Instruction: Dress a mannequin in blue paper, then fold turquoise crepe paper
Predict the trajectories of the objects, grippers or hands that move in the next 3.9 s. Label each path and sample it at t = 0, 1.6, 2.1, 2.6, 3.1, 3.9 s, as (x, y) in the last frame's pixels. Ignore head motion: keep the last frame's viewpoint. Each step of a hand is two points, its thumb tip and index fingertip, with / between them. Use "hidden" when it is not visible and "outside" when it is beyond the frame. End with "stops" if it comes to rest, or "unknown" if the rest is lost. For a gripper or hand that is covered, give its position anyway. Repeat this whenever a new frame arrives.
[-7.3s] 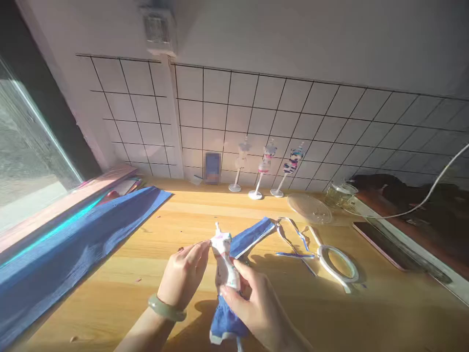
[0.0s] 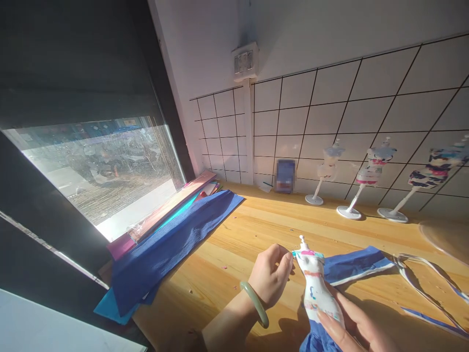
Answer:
small white mannequin with blue paper skirt: hidden hidden hidden (366, 208) (319, 190) (316, 201)
left hand: (288, 256)/(294, 268) (290, 261)/(295, 266) (282, 247)/(280, 257) (275, 241)/(273, 251) (274, 236)/(272, 244) (279, 237)/(275, 249)

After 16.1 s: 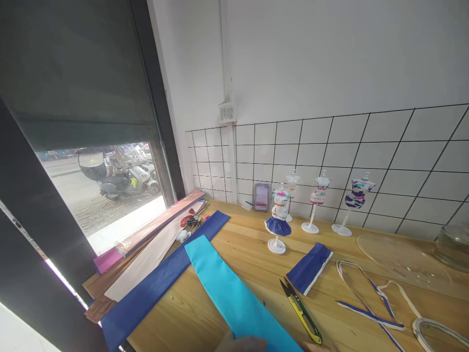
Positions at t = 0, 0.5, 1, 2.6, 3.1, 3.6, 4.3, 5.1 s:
turquoise crepe paper: hidden (245, 315) (253, 279) (260, 289) (260, 290) (265, 298) (244, 299) (240, 295)

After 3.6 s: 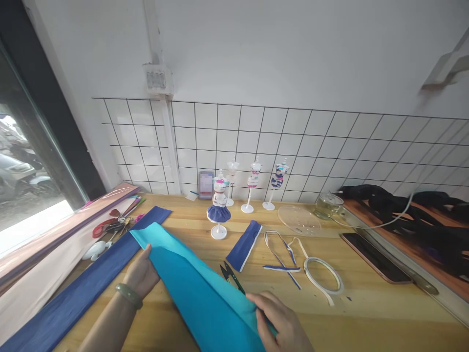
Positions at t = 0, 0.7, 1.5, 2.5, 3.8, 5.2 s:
turquoise crepe paper: (202, 298) (177, 311) (175, 304) (176, 304) (183, 317) (184, 324)
left hand: (157, 246)/(171, 243) (116, 297)/(103, 303) (169, 271)/(170, 254) (171, 270)/(176, 247) (126, 261)/(135, 267) (107, 281)/(126, 267)
right hand: (261, 312)/(245, 298) (255, 318)/(240, 306) (247, 337)/(234, 301) (265, 341)/(256, 331) (265, 333)/(252, 334) outside/(256, 334)

